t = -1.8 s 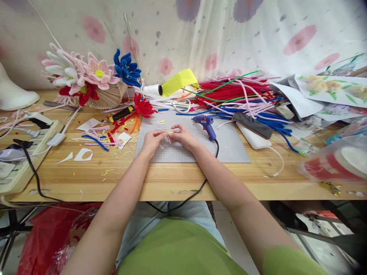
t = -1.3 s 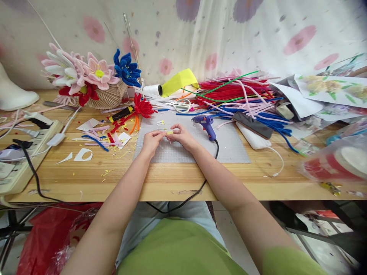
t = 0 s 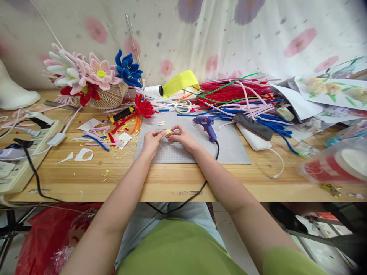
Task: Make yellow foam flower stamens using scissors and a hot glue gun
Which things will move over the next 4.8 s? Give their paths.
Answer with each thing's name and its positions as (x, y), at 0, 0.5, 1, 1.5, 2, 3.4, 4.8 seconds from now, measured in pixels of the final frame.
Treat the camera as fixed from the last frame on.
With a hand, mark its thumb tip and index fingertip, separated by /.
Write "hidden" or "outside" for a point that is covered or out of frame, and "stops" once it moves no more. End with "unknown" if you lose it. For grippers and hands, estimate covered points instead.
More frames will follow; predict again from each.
small yellow foam stamen on white stem: (168, 132) (168, 133) (169, 132) (169, 132) (177, 126) (172, 129) (172, 130)
left hand: (168, 130)/(165, 133) (169, 131)/(166, 134) (169, 131)/(167, 133) (169, 132)/(168, 133) (179, 125)/(174, 129) (176, 125)/(169, 130) (175, 128)/(169, 131)
right hand: (168, 138)/(172, 130) (168, 136)/(170, 128) (167, 135)/(172, 129) (169, 132)/(175, 128) (177, 124)/(183, 121) (172, 131)/(178, 124) (172, 132)/(177, 125)

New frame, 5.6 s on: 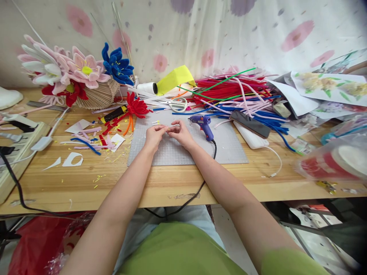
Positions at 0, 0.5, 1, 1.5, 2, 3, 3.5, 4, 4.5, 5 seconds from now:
blue hot glue gun: (203, 123) (203, 123) (203, 123) (203, 123) (203, 120) (191, 128) stops
right hand: (167, 133)/(173, 125) (167, 132)/(173, 125) (168, 132)/(174, 125) (193, 145)/(196, 145) (194, 124)/(199, 128) (184, 134)/(192, 137) (184, 134)/(191, 138) (185, 133)/(191, 136) (185, 133)/(190, 134) (184, 137)/(191, 139)

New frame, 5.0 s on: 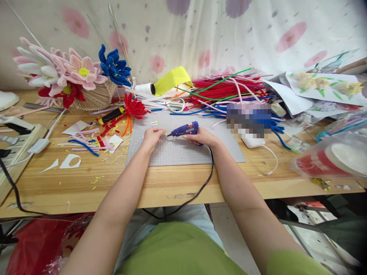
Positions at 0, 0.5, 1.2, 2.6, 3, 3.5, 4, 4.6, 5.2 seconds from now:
small yellow foam stamen on white stem: (165, 134) (164, 132) (162, 130) (164, 130) (166, 133) (168, 133) (175, 133) (155, 122) (155, 124)
blue hot glue gun: (188, 130) (203, 120) (200, 123) stops
left hand: (166, 130)/(164, 133) (166, 129)/(164, 131) (166, 125)/(163, 127) (168, 124)/(161, 130) (168, 126)/(167, 128) (171, 124)/(168, 128) (175, 131)/(173, 134) (157, 121)/(151, 123) (154, 130)/(153, 130)
right hand: (182, 137)/(189, 139) (195, 124)/(199, 129) (183, 121)/(189, 112) (170, 142)/(173, 135) (178, 129)/(178, 128) (168, 137)/(172, 131) (170, 136)/(175, 131) (172, 137)/(177, 132) (175, 134)/(180, 130)

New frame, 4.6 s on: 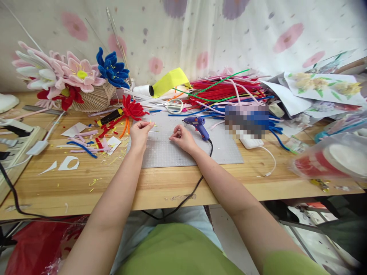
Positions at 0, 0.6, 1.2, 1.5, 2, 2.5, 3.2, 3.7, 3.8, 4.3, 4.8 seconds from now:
left hand: (155, 123)/(149, 125) (152, 132)/(151, 132) (152, 128)/(153, 127) (140, 123)/(138, 124) (138, 124)/(136, 124) (104, 117)/(97, 114) (96, 100)/(87, 87) (122, 128)/(119, 120) (134, 132)/(133, 128) (137, 122)/(139, 120) (140, 120)/(140, 114)
right hand: (171, 139)/(175, 134) (173, 136)/(178, 131) (174, 136)/(178, 131) (174, 135)/(176, 132) (152, 133)/(150, 126) (150, 132)/(146, 127) (175, 128)/(172, 125) (167, 128)/(168, 130) (169, 126)/(169, 130) (164, 122)/(171, 125) (177, 99)/(179, 96)

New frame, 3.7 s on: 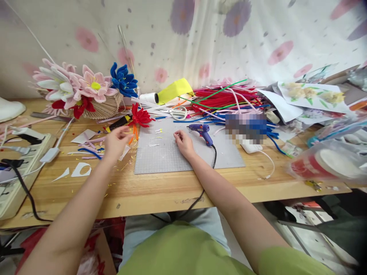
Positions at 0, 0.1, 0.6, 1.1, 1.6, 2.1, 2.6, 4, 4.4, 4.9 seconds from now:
wide yellow foam strip: (175, 90) (175, 90) (175, 90) (175, 90) (172, 88) (177, 89) (172, 103) (164, 97) (164, 102) (165, 104)
white-handled scissors: (174, 112) (174, 112) (174, 112) (174, 112) (174, 112) (174, 112) (174, 112) hidden (190, 125) (181, 135)
left hand: (133, 135)/(129, 127) (144, 138)/(143, 134) (147, 129)/(148, 127) (150, 128)/(149, 122) (151, 130)/(151, 125) (160, 120)/(155, 115) (167, 129)/(166, 125) (154, 119)/(154, 115) (155, 126)/(154, 123) (154, 129)/(153, 127)
right hand: (174, 134)/(175, 136) (176, 133)/(176, 136) (175, 130)/(181, 133) (184, 108)/(186, 105) (176, 89)/(177, 86) (196, 59)/(192, 64) (185, 96)/(185, 86) unknown

